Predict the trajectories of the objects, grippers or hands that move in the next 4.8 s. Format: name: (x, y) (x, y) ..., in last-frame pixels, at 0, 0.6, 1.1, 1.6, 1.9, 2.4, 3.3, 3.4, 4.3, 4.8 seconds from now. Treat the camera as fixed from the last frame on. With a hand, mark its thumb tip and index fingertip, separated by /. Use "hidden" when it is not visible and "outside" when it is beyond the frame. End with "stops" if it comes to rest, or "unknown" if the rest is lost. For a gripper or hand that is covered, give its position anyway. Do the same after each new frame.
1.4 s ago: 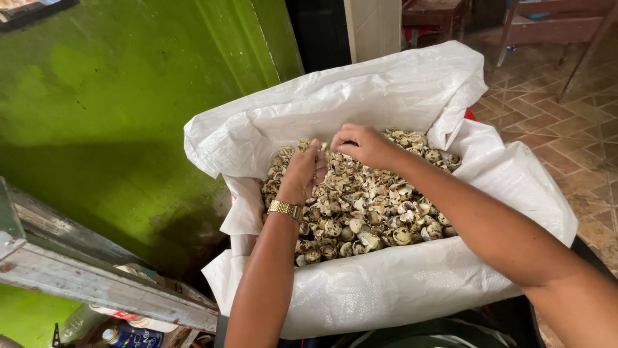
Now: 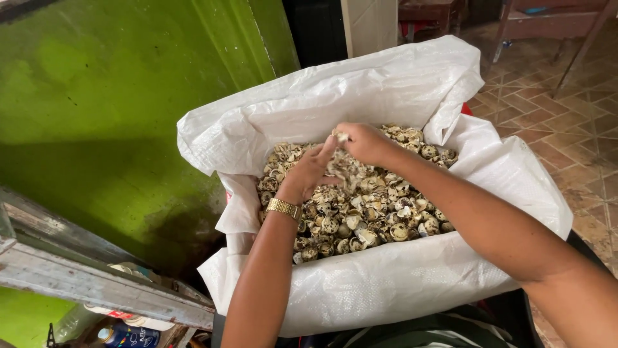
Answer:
handful of speckled quail eggshells: (340, 138) (340, 133) (337, 143) (343, 142) (355, 129) (323, 155) (314, 146) (317, 155) (347, 149) (344, 146)
left hand: (326, 140)/(330, 153) (317, 152)/(322, 152) (315, 124)/(323, 139) (334, 154)/(327, 145) (321, 155)/(317, 145) (319, 152)/(319, 137) (319, 149)/(316, 159) (321, 161)/(319, 147) (353, 161)/(346, 155) (353, 151)/(350, 151)
right hand: (347, 141)/(334, 134) (339, 140)/(338, 123) (352, 146)/(336, 129) (359, 142)/(340, 131) (349, 138)/(345, 136) (332, 154)/(328, 143) (340, 154)/(346, 151) (338, 178)/(340, 180) (348, 141)/(349, 144) (346, 144)/(348, 141)

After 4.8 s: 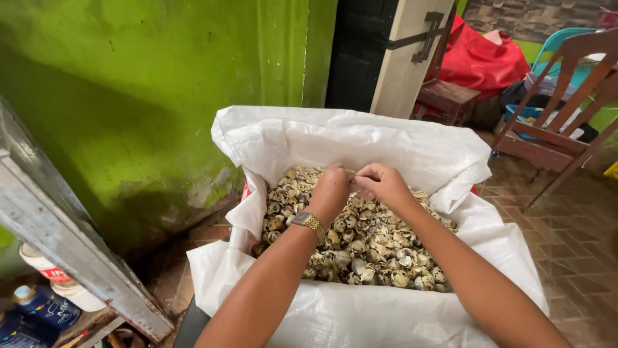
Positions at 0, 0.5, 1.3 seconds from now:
right hand: (356, 179)/(358, 177) (354, 189)/(357, 191) (348, 188)/(350, 181)

